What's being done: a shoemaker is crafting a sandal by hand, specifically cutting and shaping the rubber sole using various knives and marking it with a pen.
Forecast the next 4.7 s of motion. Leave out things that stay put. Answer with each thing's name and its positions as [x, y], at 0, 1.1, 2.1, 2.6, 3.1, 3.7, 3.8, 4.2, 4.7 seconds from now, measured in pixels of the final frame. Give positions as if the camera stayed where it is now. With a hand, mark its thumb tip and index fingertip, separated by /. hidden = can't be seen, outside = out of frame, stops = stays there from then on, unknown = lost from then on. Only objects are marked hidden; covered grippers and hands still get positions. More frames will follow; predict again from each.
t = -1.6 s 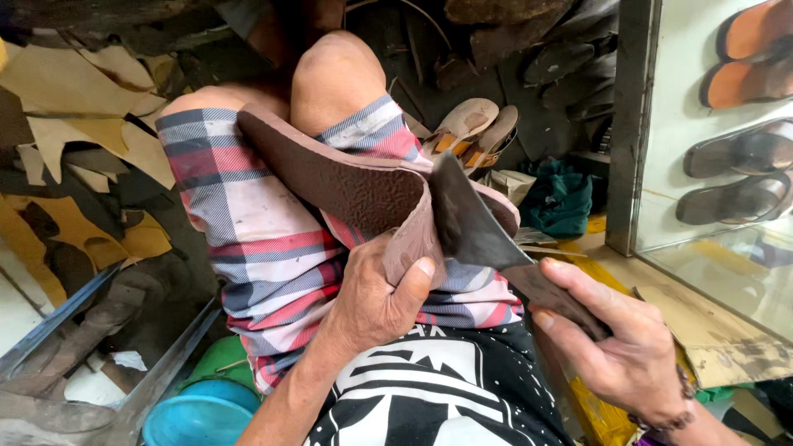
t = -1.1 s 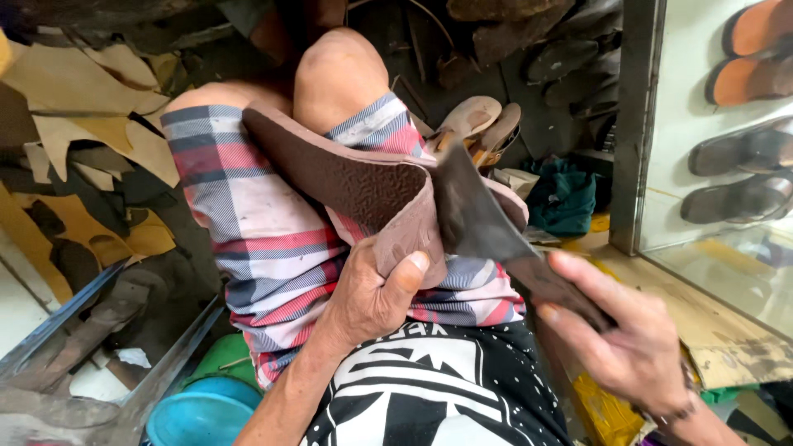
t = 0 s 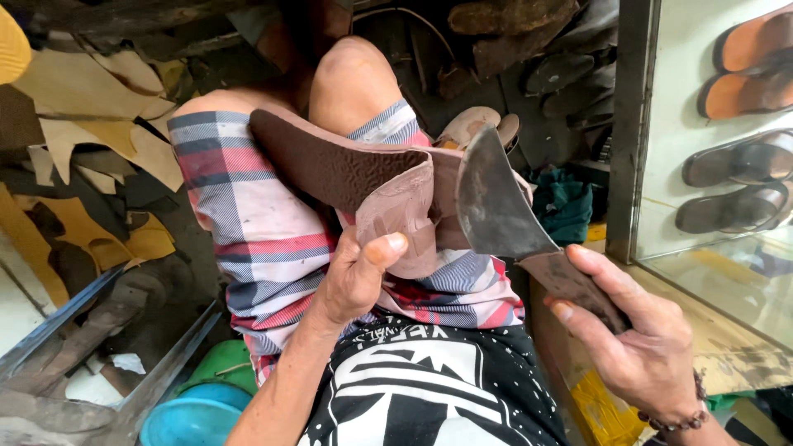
brown rubber sandal sole: [372, 183] [376, 185] [380, 204] [343, 228] [298, 217] [276, 252] [287, 249] [342, 207] [346, 254]
wide curved knife with wooden handle: [530, 248] [518, 259] outside hidden hidden hidden hidden hidden hidden
green utility knife: hidden hidden outside outside outside outside outside [440, 151] [418, 183]
left hand: [398, 237]/[427, 226] [398, 221]/[388, 239] [368, 213]/[330, 222] [318, 258]/[337, 209] [302, 253]/[297, 212] [260, 278]/[285, 224] [270, 279]/[289, 217] [347, 254]/[322, 204] [384, 163]/[322, 185]
right hand: [562, 310]/[583, 254] [552, 320]/[560, 261] [590, 33]/outside outside outside outside outside [439, 196]/[441, 136] [415, 221]/[425, 168]

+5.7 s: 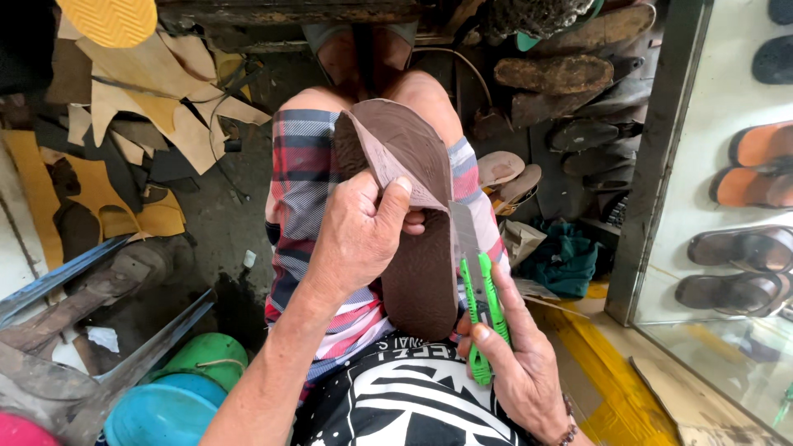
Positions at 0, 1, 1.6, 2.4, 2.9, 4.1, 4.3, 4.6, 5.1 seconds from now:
brown rubber sandal sole: [419, 235] [417, 227] [413, 217] [411, 219] [411, 224] [386, 230] [399, 229] [422, 228] [434, 227]
green utility knife: [477, 295] [463, 292] [446, 261] [444, 250] [465, 272] [454, 274] [508, 214] [449, 76] [481, 90]
thin pinkish-brown rubber offcut: hidden hidden hidden hidden hidden [333, 226] [356, 233] [384, 229] [391, 225]
left hand: [406, 178]/[410, 204] [405, 176]/[405, 200] [401, 173]/[406, 195] [397, 184]/[398, 209] [407, 198]/[382, 214] [328, 266]/[320, 288] [370, 272]/[357, 283] [389, 267]/[376, 279] [385, 252]/[363, 264]
right hand: [479, 327]/[497, 265] [459, 322]/[479, 259] [441, 295]/[462, 227] [444, 291]/[460, 224] [466, 307]/[477, 246] [459, 306]/[471, 248] [477, 254]/[528, 182] [419, 159]/[459, 52] [451, 168]/[473, 98]

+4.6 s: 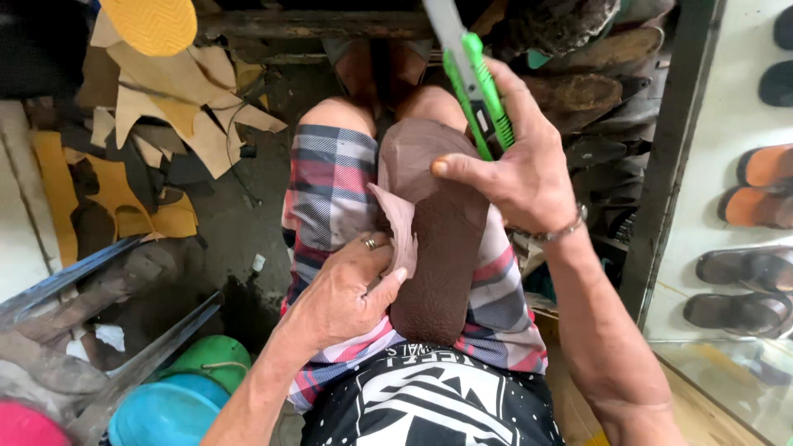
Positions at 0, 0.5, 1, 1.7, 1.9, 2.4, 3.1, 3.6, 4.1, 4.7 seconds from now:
brown rubber sandal sole: [436, 230] [448, 231] [473, 226] [462, 231] [459, 233] [416, 249] [390, 244] [379, 254] [399, 275] [396, 289]
green utility knife: [472, 84] [497, 106] [543, 104] [557, 112] [565, 128] [616, 126] [534, 157] [532, 171] [505, 260] [498, 308]
thin pinkish-brown rubber offcut: [399, 230] [406, 227] [202, 306] hidden hidden hidden hidden hidden hidden hidden
left hand: [403, 267]/[390, 279] [399, 252]/[377, 264] [206, 326]/[212, 360] [439, 277]/[407, 222] [438, 275]/[426, 247] [409, 302]/[416, 261] [390, 291]/[393, 253] [385, 308]/[397, 276] [393, 305]/[450, 306] [354, 276]/[438, 320]
right hand: [436, 163]/[477, 65] [466, 174]/[489, 109] [509, 170]/[530, 117] [563, 142]/[564, 94] [568, 162]/[577, 105] [611, 145]/[607, 133] [555, 167]/[512, 168] [538, 177]/[514, 197] [514, 286]/[513, 234] [509, 332]/[512, 289]

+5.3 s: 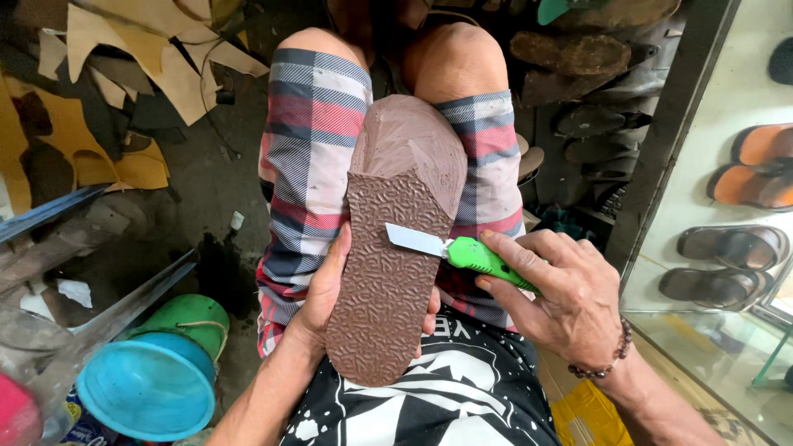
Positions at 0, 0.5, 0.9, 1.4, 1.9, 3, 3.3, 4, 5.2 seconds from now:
brown rubber sandal sole: [394, 242] [397, 237] [393, 238] [399, 237] [395, 238] [395, 234] [400, 238] [408, 195] [419, 225]
green utility knife: [471, 255] [478, 256] [500, 265] [494, 253] [472, 241] [500, 232] [693, 148] [524, 195] [461, 170]
left hand: [346, 228]/[437, 268] [347, 228]/[437, 271] [346, 231]/[434, 275] [349, 228]/[437, 271] [345, 229]/[433, 274] [346, 231]/[436, 272] [347, 233]/[434, 282] [419, 234]/[429, 201] [439, 269]/[427, 197]
right hand: [484, 280]/[489, 233] [489, 278]/[497, 237] [510, 288]/[519, 247] [505, 273]/[512, 233] [494, 268]/[493, 218] [514, 257]/[514, 207] [612, 206]/[634, 136] [507, 233]/[504, 197] [429, 204]/[457, 175]

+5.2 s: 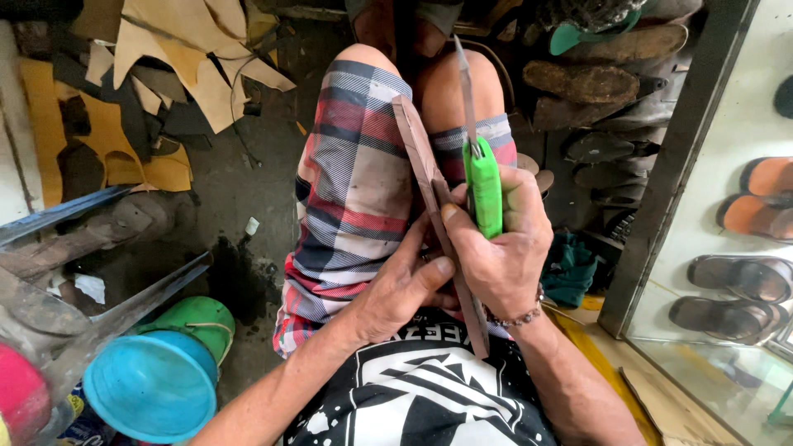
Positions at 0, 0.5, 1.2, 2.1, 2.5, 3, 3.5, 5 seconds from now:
brown rubber sandal sole: [439, 223] [431, 235] [436, 240] [433, 232] [432, 230] [436, 231] [434, 229] [438, 216]
green utility knife: [481, 173] [475, 218] [495, 313] [476, 299] [468, 296] [481, 305] [475, 305] [465, 283]
left hand: [458, 260]/[446, 200] [363, 118]/[409, 113] [366, 119]/[400, 146] [371, 121]/[399, 147] [372, 121]/[399, 147] [373, 123]/[395, 150] [371, 124]/[395, 149] [373, 122]/[398, 144]
right hand: [449, 204]/[476, 178] [448, 246]/[480, 209] [509, 340]/[504, 296] [487, 327]/[487, 280] [477, 323]/[481, 277] [489, 333]/[493, 287] [486, 333]/[490, 289] [474, 309]/[475, 267]

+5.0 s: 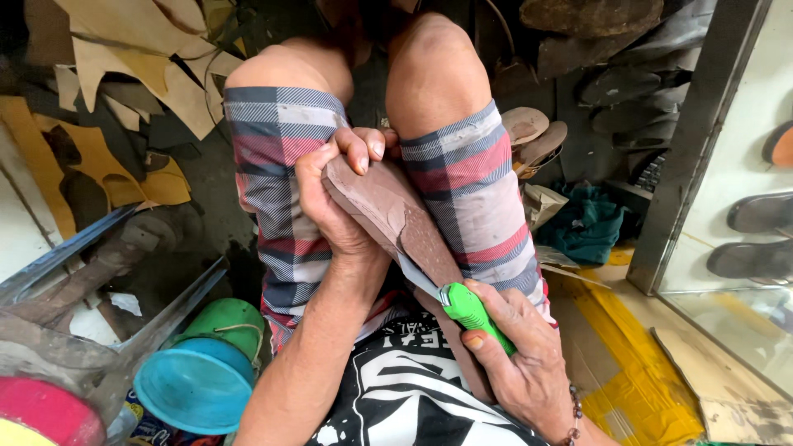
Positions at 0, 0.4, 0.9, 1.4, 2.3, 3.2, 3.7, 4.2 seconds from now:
green utility knife: [461, 304] [456, 300] [462, 296] [463, 298] [450, 286] [485, 316] [467, 309] [464, 306]
left hand: [323, 152]/[357, 172] [329, 152]/[362, 174] [333, 154]/[364, 177] [332, 155]/[362, 178] [325, 157]/[357, 182] [333, 129]/[357, 159] [334, 135]/[358, 164] [334, 138]/[357, 166]
right hand: [473, 334]/[471, 283] [470, 333]/[467, 280] [473, 328]/[471, 277] [475, 330]/[471, 280] [468, 317]/[463, 269] [500, 345]/[493, 294] [480, 340]/[482, 287] [477, 340]/[480, 288]

